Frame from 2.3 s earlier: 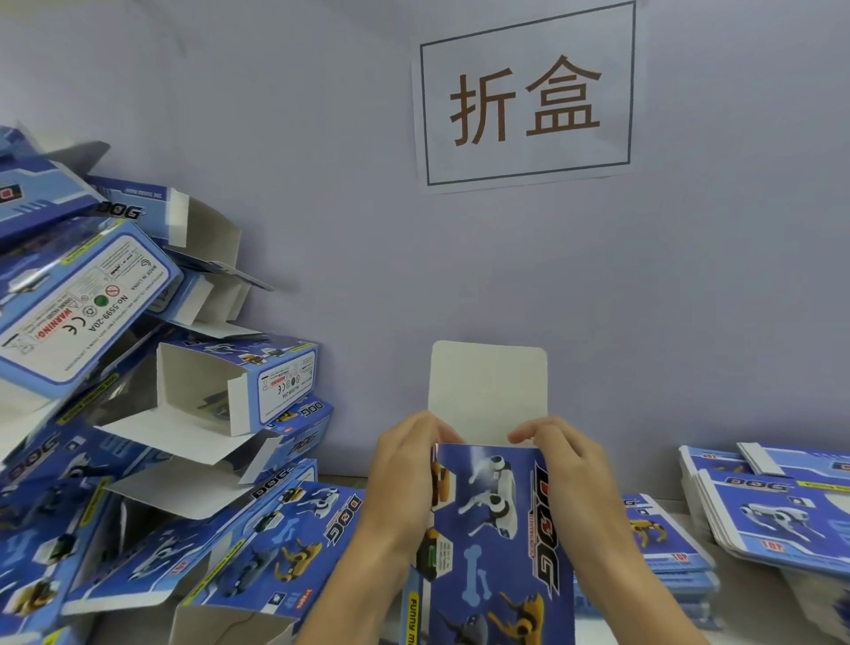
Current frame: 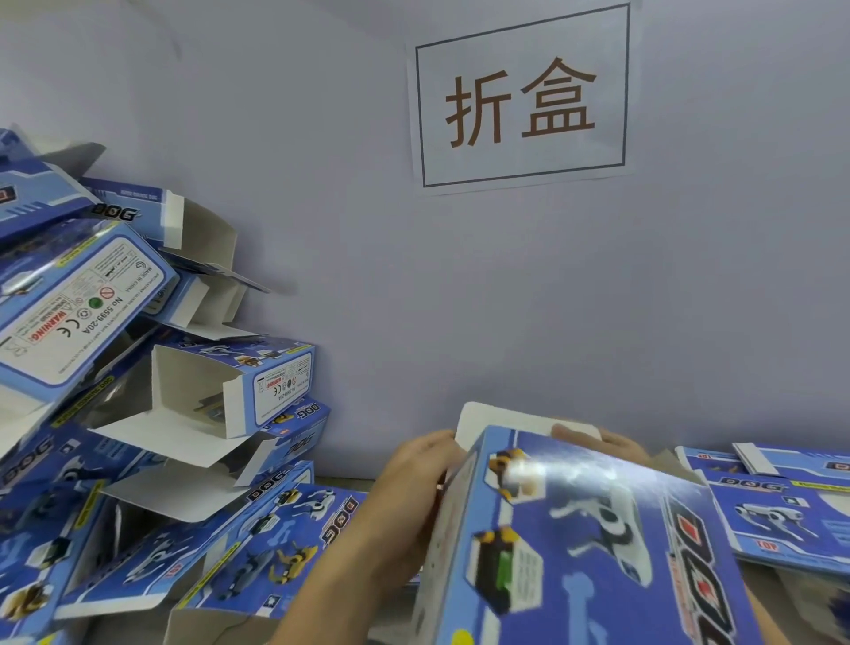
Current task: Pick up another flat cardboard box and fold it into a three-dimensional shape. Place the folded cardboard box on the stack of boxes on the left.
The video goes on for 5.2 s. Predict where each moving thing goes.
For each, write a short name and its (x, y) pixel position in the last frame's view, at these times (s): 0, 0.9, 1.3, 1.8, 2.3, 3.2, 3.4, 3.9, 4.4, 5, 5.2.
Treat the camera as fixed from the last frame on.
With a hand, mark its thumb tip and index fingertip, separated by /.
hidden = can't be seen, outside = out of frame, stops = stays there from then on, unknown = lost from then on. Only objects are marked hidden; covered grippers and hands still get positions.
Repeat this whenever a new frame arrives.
blue robot dog box: (578, 545) (560, 574) (513, 545) (556, 458) (498, 410) (325, 493) (367, 481) (434, 485) (490, 474) (483, 470) (476, 467)
blue robot dog box: (272, 559) (272, 559) (272, 559) (272, 559) (272, 559) (272, 559) (272, 559) (272, 559) (305, 552) (338, 496) (335, 504)
left hand: (476, 453)/(478, 499) (468, 456)/(480, 456) (391, 418)/(378, 417) (535, 445)/(508, 408) (533, 467)/(444, 362) (351, 553)/(343, 445) (349, 541)/(383, 445) (348, 494)/(411, 434) (256, 614)/(332, 505) (330, 519)/(364, 447) (363, 481)/(361, 456)
right hand: (533, 429)/(533, 441) (526, 476)/(505, 458) (587, 488)/(504, 486) (590, 394)/(605, 365) (587, 390)/(614, 366) (522, 450)/(510, 426) (514, 450)/(508, 432) (547, 510)/(551, 491) (620, 506)/(605, 495) (609, 509)/(594, 490) (598, 504)/(586, 484)

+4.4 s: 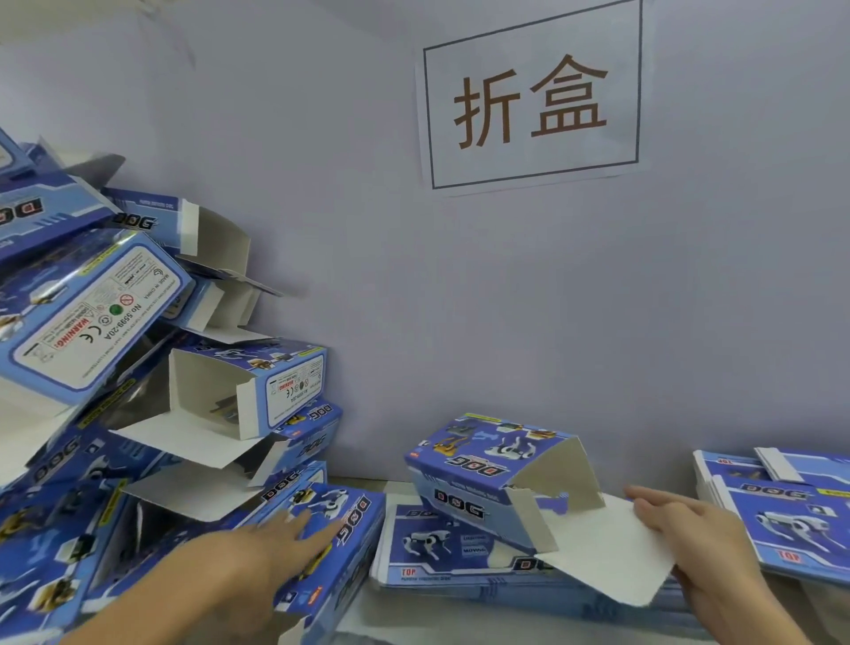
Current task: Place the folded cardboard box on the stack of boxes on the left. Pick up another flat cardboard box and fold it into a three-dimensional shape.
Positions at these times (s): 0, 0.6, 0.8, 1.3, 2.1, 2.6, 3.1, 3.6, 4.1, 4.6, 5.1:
blue robot dog box: (498, 479) (492, 474) (484, 471) (400, 430) (352, 442) (354, 447) (331, 476) stops
blue robot dog box: (316, 552) (349, 497) (345, 506) (327, 549) (327, 549) (327, 549) (327, 549) (327, 549) (327, 549) hidden hidden
blue robot dog box: (511, 556) (511, 556) (511, 556) (511, 556) (511, 556) (541, 536) (546, 537) (544, 541) (537, 501) (500, 473) (549, 387)
left hand: (270, 611)/(344, 505) (342, 519)/(375, 448) (373, 482)/(372, 457) (370, 401)/(363, 359) (390, 466)/(394, 421) (405, 494)/(412, 427) (504, 422)/(506, 410) (522, 587)/(517, 540) (523, 467)/(513, 484) (388, 407)/(422, 410) (460, 402)/(455, 378)
right hand: (633, 512)/(618, 500) (623, 515)/(607, 496) (611, 509)/(598, 489) (465, 493)/(467, 460) (535, 512)/(517, 491) (509, 566)/(516, 510) (519, 577)/(517, 535) (544, 583)/(534, 553) (563, 503)/(534, 497) (576, 480)/(543, 463) (656, 375)/(635, 380)

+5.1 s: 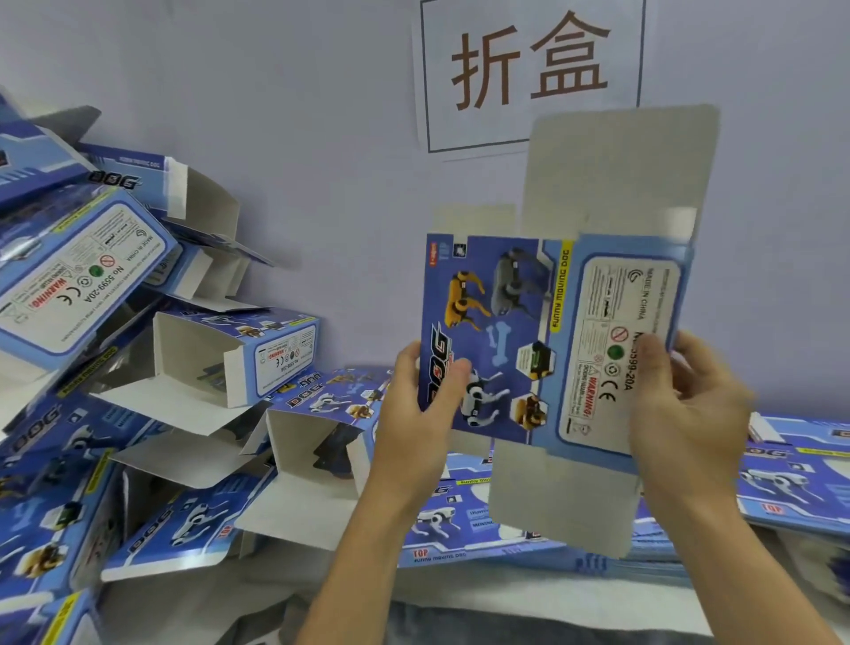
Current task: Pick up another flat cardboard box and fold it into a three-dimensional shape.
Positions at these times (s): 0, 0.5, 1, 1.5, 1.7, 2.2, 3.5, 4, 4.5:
blue robot dog box: (551, 346) (554, 354) (587, 347) (586, 380) (568, 387) (578, 376) (494, 378) (581, 381) (558, 393)
left hand: (461, 360)/(455, 339) (468, 368)/(459, 361) (442, 405)/(457, 419) (526, 409)/(533, 378) (503, 402)/(527, 395) (505, 390)/(534, 376) (408, 370)/(409, 357) (547, 399)/(543, 363) (531, 348)/(444, 284)
right hand: (658, 331)/(637, 337) (616, 350)/(610, 335) (593, 389)/(623, 289) (584, 386)/(620, 329) (556, 393)/(596, 325) (562, 380)/(624, 330) (482, 482)/(533, 334) (583, 366)/(621, 300) (505, 397)/(517, 335)

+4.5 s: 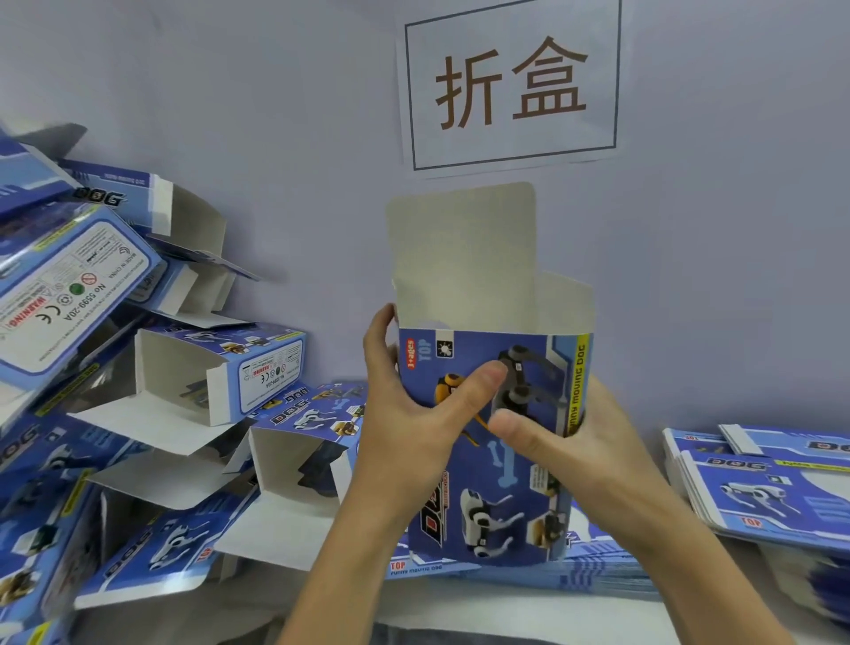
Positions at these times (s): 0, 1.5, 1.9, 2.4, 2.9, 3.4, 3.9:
blue robot dog box: (494, 439) (498, 439) (516, 444) (510, 456) (515, 459) (510, 489) (507, 493)
left hand: (507, 369)/(425, 303) (455, 347)/(433, 306) (454, 353)/(462, 328) (471, 352)/(426, 286) (487, 350)/(463, 292) (469, 358)/(469, 388) (456, 367)/(447, 314)
right hand: (481, 418)/(496, 354) (532, 379)/(527, 329) (560, 372)/(590, 304) (565, 354)/(570, 340) (573, 351)/(565, 306) (574, 361)/(542, 362) (567, 375)/(544, 309)

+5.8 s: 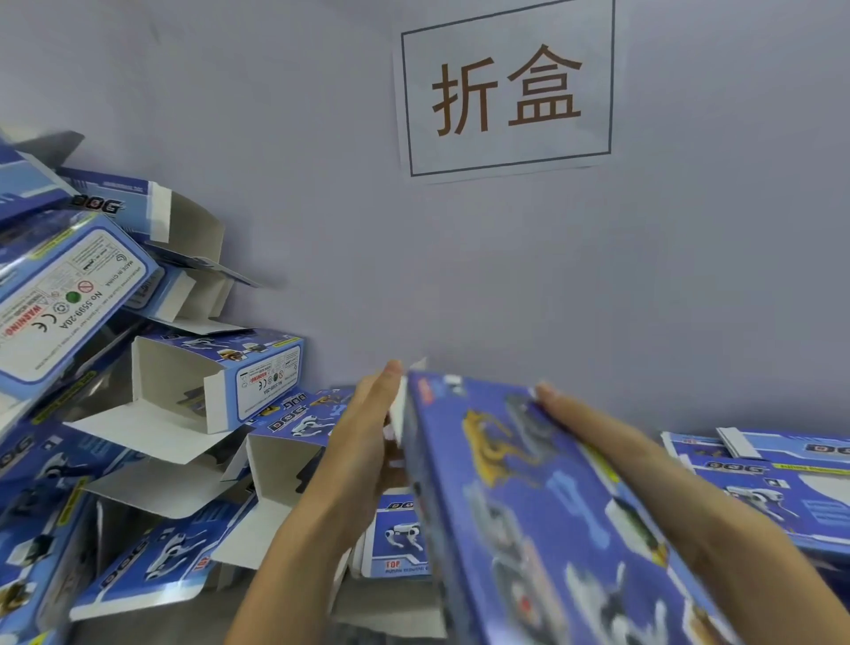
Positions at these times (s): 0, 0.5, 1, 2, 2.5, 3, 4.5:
blue robot dog box: (545, 519) (495, 563) (494, 568) (511, 495) (511, 457) (512, 460) (488, 484)

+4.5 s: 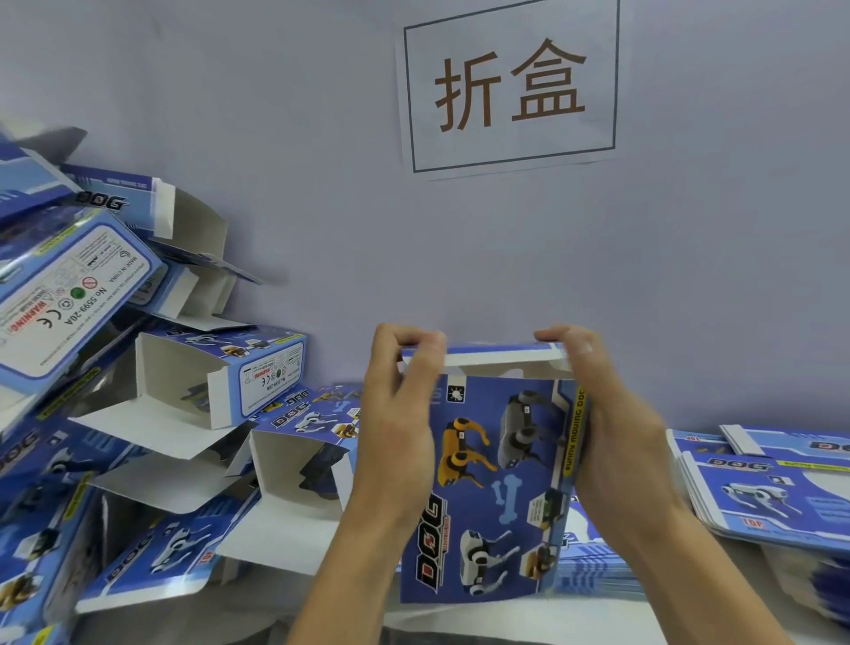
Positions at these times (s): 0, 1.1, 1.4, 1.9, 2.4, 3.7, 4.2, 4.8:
blue robot dog box: (491, 479) (500, 483) (499, 486) (496, 476) (495, 486) (417, 375) (537, 326) (476, 503)
left hand: (442, 336)/(453, 352) (496, 341)/(502, 342) (491, 349)/(499, 352) (487, 351)/(478, 363) (449, 342)/(469, 349) (336, 331)/(306, 327) (466, 364)/(449, 374) (444, 376)/(425, 356)
right hand: (562, 328)/(518, 357) (558, 369)/(555, 367) (551, 372)/(542, 367) (564, 355)/(546, 372) (557, 363)/(545, 361) (492, 394)/(462, 422) (578, 344)/(556, 338) (485, 476)/(488, 413)

